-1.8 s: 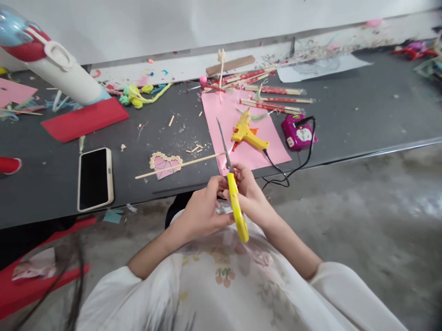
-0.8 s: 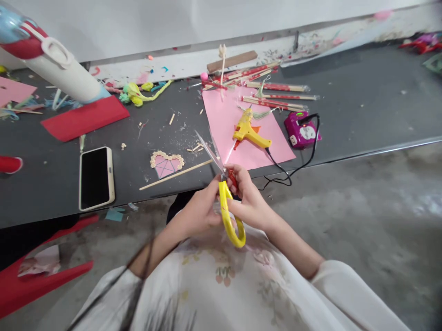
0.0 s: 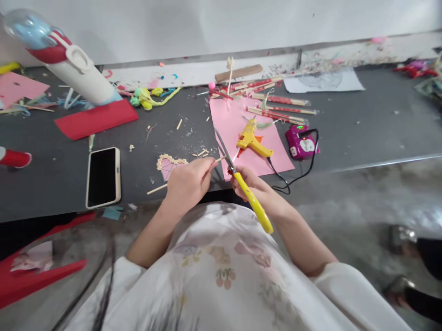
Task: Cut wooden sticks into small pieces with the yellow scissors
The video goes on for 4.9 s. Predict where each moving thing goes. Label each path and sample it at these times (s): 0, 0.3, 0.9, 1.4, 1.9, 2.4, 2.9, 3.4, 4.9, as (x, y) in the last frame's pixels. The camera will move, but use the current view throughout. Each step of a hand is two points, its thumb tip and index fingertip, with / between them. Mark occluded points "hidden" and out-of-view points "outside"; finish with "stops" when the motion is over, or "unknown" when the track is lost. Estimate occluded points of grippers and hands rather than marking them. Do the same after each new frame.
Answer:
yellow and red handled scissors: (236, 174) (235, 165) (232, 146) (224, 174) (218, 197) (219, 200) (219, 197) (217, 195) (208, 174)
long wooden stick: (186, 176) (183, 164) (163, 157) (162, 180) (172, 197) (181, 198) (183, 193) (184, 191) (154, 159)
left hand: (216, 166)/(212, 169) (209, 153)/(209, 158) (189, 141)/(190, 149) (186, 163)/(188, 167) (194, 181)/(197, 179) (201, 186)/(205, 182) (201, 183)/(205, 182) (200, 181)/(203, 184) unknown

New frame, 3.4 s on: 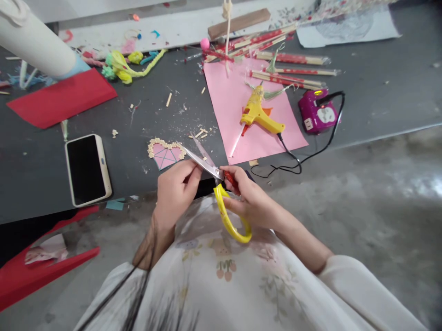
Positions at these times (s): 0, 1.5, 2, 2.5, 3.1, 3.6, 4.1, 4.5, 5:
yellow and red handled scissors: (220, 182) (209, 158) (205, 158) (204, 167) (202, 182) (199, 183) (197, 183) (198, 181) (215, 178)
long wooden stick: (181, 181) (136, 144) (129, 150) (131, 163) (145, 180) (145, 181) (144, 180) (141, 180) (174, 182)
right hand: (218, 199)/(220, 171) (197, 171)/(205, 145) (194, 173)/(199, 150) (196, 183)/(201, 158) (199, 208)/(205, 171) (198, 212)/(207, 197) (199, 210)/(207, 200) (199, 209)/(207, 199) (223, 202)/(218, 174)

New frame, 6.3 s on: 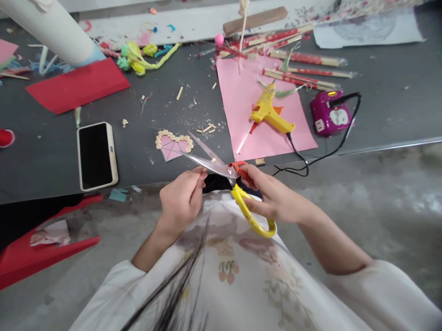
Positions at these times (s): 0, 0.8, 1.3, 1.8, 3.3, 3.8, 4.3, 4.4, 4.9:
yellow and red handled scissors: (234, 179) (230, 173) (231, 170) (230, 172) hidden hidden (255, 121) (249, 130) (224, 168)
long wooden stick: (189, 185) (177, 171) (178, 156) (174, 166) hidden hidden (193, 112) (187, 120) (163, 161)
folded red paper: (79, 85) (79, 85) (79, 85) (140, 148) outside (117, 17) (125, 27) stops
left hand: (202, 177)/(209, 180) (209, 187)/(207, 190) (156, 170)/(161, 169) (133, 167)/(121, 154) outside outside (159, 42)/(167, 49) (180, 76)/(182, 83) (187, 150)/(201, 142)
right hand: (237, 199)/(233, 175) (226, 191)/(227, 180) (227, 184)/(227, 181) (226, 185)/(225, 182) unknown

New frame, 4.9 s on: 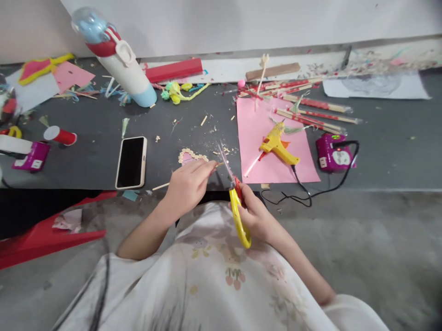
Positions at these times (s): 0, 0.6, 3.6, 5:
yellow and red handled scissors: (233, 188) (229, 195) (231, 197) (238, 193)
long wooden stick: (188, 177) (187, 183) (188, 185) (198, 183)
left hand: (207, 171)/(218, 165) (201, 179)/(215, 177) (240, 229)/(239, 202) (214, 180)/(218, 178)
right hand: (229, 204)/(230, 196) (225, 212)/(227, 198) (228, 217)/(231, 203) (231, 212)/(236, 196)

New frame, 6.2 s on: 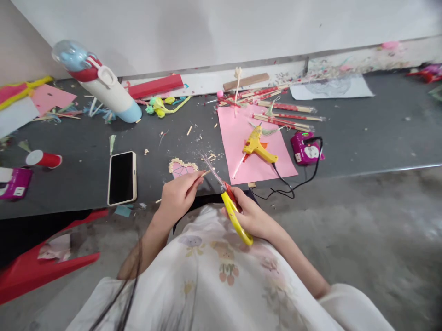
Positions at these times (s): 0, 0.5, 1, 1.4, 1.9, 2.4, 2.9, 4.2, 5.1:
yellow and red handled scissors: (225, 192) (224, 190) (225, 191) (226, 191) (229, 188) (244, 170) (233, 173) (244, 171) (242, 170)
long wooden stick: (184, 186) (185, 188) (186, 188) (185, 188) (188, 185) (198, 157) (167, 163) (189, 159) (179, 160)
left hand: (200, 182)/(204, 173) (201, 182)/(203, 175) (198, 182)/(205, 174) (199, 182)/(207, 176) (205, 180)/(209, 170) (219, 205)/(212, 209) (222, 208)/(219, 209) (221, 202)/(220, 201) (231, 214)/(227, 216)
right hand: (220, 211)/(224, 200) (222, 212)/(225, 190) (222, 210)/(224, 189) (225, 206)/(226, 193) (227, 199)/(230, 198) (242, 179)/(235, 183) (235, 184)/(223, 187) (244, 184)/(232, 184) (243, 185)/(229, 185)

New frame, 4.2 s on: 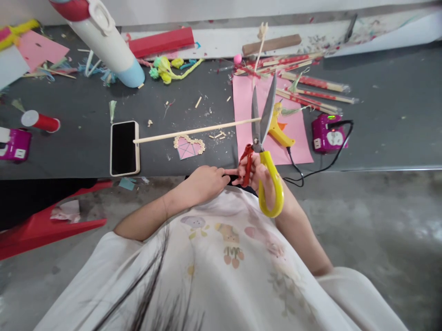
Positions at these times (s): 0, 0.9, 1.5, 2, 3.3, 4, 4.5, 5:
yellow and red handled scissors: (259, 150) (257, 148) (298, 138) (312, 144) (256, 164) (239, 174) (238, 174) (240, 168)
long wooden stick: (197, 131) (186, 130) (249, 105) (267, 115) (213, 147) (199, 163) (199, 163) (199, 156)
left hand: (225, 183)/(224, 182) (236, 195)/(231, 196) (207, 194)/(209, 200) (154, 175)/(157, 177) (224, 181)/(231, 175) (215, 157)/(219, 162) (217, 157)/(217, 165) (220, 156)/(224, 150)
right hand: (259, 163)/(242, 164) (258, 164)/(239, 164) (291, 146)/(275, 151) (304, 155)/(288, 157) (248, 176)/(248, 174) (234, 192)/(240, 176) (233, 192)/(238, 175) (237, 182)/(240, 177)

